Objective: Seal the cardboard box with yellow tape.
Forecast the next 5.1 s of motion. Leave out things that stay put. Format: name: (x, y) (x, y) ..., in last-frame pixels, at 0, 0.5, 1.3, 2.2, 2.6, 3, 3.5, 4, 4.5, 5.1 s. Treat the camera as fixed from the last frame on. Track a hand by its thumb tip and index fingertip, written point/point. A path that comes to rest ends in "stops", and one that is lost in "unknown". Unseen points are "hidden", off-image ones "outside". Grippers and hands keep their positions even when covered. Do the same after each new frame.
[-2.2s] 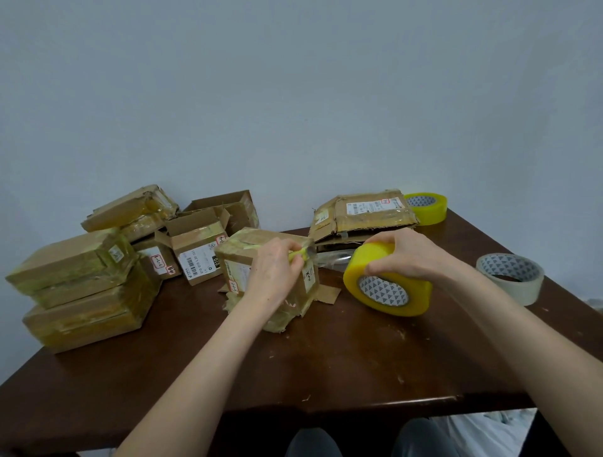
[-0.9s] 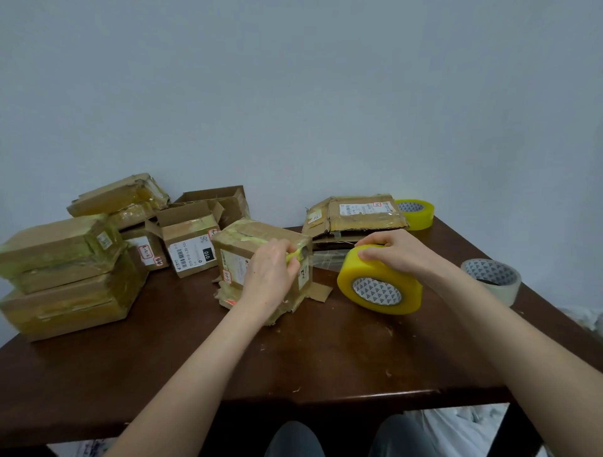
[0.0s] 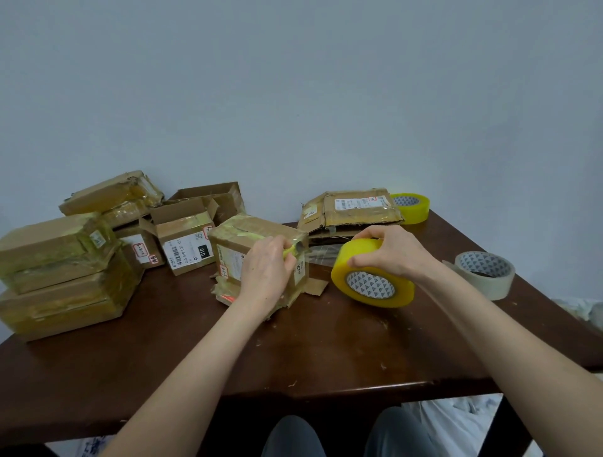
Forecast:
yellow tape roll: (372, 274) (370, 262) (368, 272) (368, 274) (368, 274) (363, 268) (361, 258) (357, 263) stops
yellow utility knife: (289, 251) (283, 249) (286, 246) (288, 250) (291, 272) (295, 293) (299, 318) stops
left hand: (288, 248)/(287, 243) (284, 245)/(282, 243) (286, 241)/(285, 239) (288, 244)/(286, 241) (293, 254)/(293, 250) (305, 289)/(295, 283) (327, 230)/(330, 232) (334, 242)/(334, 235) (349, 250)/(343, 224) (343, 254)/(340, 244)
right hand: (345, 261)/(351, 238) (337, 250)/(349, 226) (340, 254)/(348, 234) (341, 255)/(350, 235) (340, 254)/(349, 236) (362, 256)/(367, 235) (375, 276)/(370, 236) (353, 301)/(352, 249) (345, 281)/(351, 254) (339, 284)/(349, 265)

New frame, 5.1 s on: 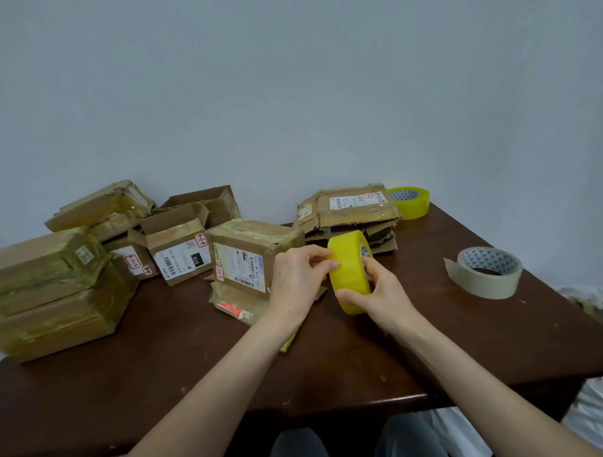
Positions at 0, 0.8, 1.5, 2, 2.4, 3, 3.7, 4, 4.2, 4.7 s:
left hand: (335, 260)/(332, 249) (340, 262)/(336, 241) (337, 262)/(334, 259) (330, 248)/(331, 254) (323, 242)/(324, 247) (343, 257)/(338, 244) (343, 258)/(338, 242) (340, 262)/(334, 250) (342, 262)/(337, 255) (343, 256)/(341, 246)

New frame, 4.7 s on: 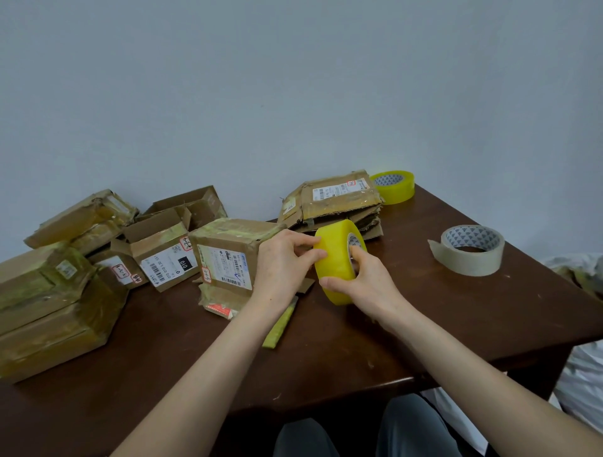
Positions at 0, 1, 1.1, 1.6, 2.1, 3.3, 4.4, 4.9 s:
left hand: (323, 248)/(321, 237) (313, 246)/(316, 244) (313, 244)/(315, 247) (322, 232)/(325, 233) (341, 240)/(338, 215) (345, 255)/(334, 248) (343, 256)/(332, 245) (331, 240)/(334, 239)
right hand: (317, 277)/(330, 258) (312, 281)/(325, 256) (313, 279)/(327, 254) (322, 263)/(331, 251) (325, 268)/(331, 255) (326, 283)/(335, 262) stops

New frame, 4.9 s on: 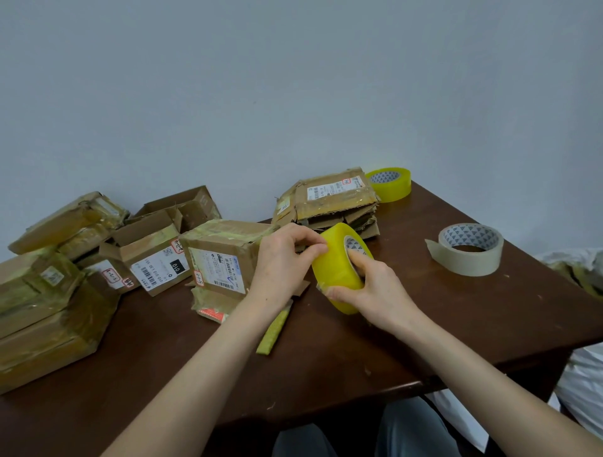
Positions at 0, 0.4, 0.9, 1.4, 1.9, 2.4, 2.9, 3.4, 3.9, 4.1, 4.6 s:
yellow tape roll: (342, 268) (341, 263) (339, 265) (362, 267) (365, 267) (363, 269) (384, 265) (386, 270) stops
small taped cardboard box: (228, 266) (228, 266) (228, 266) (228, 266) (228, 266) (228, 266) (228, 266) (222, 270) (188, 254) (117, 186) (136, 172)
left hand: (325, 242)/(328, 241) (317, 232)/(316, 240) (318, 236)/(320, 239) (330, 214)/(329, 183) (348, 221)/(349, 203) (336, 221)/(336, 236) (258, 201)/(271, 221) (211, 227)/(201, 225) (148, 212)/(146, 225) (70, 151)/(64, 160) (134, 203)/(126, 189)
right hand: (319, 288)/(330, 262) (319, 275)/(329, 258) (318, 277)/(332, 241) (339, 250)/(345, 252) (337, 250)/(355, 237) (344, 258)/(355, 225) (342, 279)/(345, 250) (224, 244)/(260, 220) (223, 216)/(253, 210) (189, 184)/(213, 159) (174, 204)/(179, 181)

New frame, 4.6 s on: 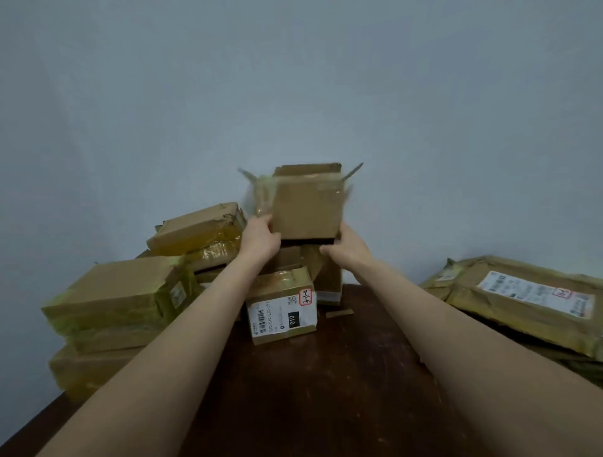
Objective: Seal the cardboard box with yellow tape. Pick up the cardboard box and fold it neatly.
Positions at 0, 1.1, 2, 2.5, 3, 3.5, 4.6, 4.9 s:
yellow utility knife: hidden outside (299, 443) stops
cardboard box with large white label: (523, 302) (523, 302) (451, 290) outside outside outside outside outside
left hand: (277, 231)/(271, 212) outside/(409, 447) (412, 277)/(336, 244) outside/(380, 368) (423, 392)/(377, 330) (400, 366)/(413, 337) (459, 411)/(444, 352) (490, 445)/(480, 375)
right hand: (320, 247)/(329, 220) (508, 403)/(504, 400) (530, 359)/(523, 325) outside/(598, 372) (564, 427)/(525, 368) (508, 434)/(466, 354) (477, 443)/(454, 377) outside

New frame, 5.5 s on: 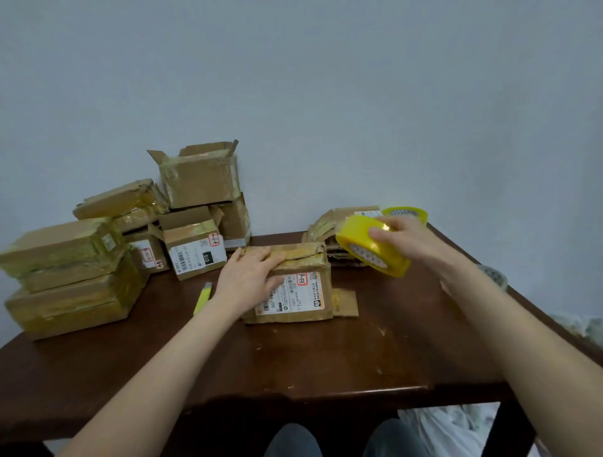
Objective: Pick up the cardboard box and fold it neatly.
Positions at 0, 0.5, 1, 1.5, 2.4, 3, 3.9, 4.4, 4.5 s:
yellow tape roll: (373, 245) (293, 223) (288, 223) (281, 214) (291, 219) (295, 205) stops
cardboard box with large white label: (287, 284) (275, 267) stops
left hand: (285, 274)/(286, 247) (236, 214)/(263, 233) (247, 208)/(253, 218) (227, 211)/(233, 214) (225, 205)/(229, 206) (265, 193)/(258, 195) (248, 190)/(254, 197) (248, 176)/(247, 185) (262, 179)/(247, 185)
right hand: (368, 230)/(365, 230) (278, 189)/(281, 195) (276, 217)/(282, 202) (288, 215)/(291, 192) (290, 221)/(290, 195) (296, 213)/(295, 180) (287, 211)/(288, 177) (278, 216)/(293, 183) (277, 212)/(293, 179)

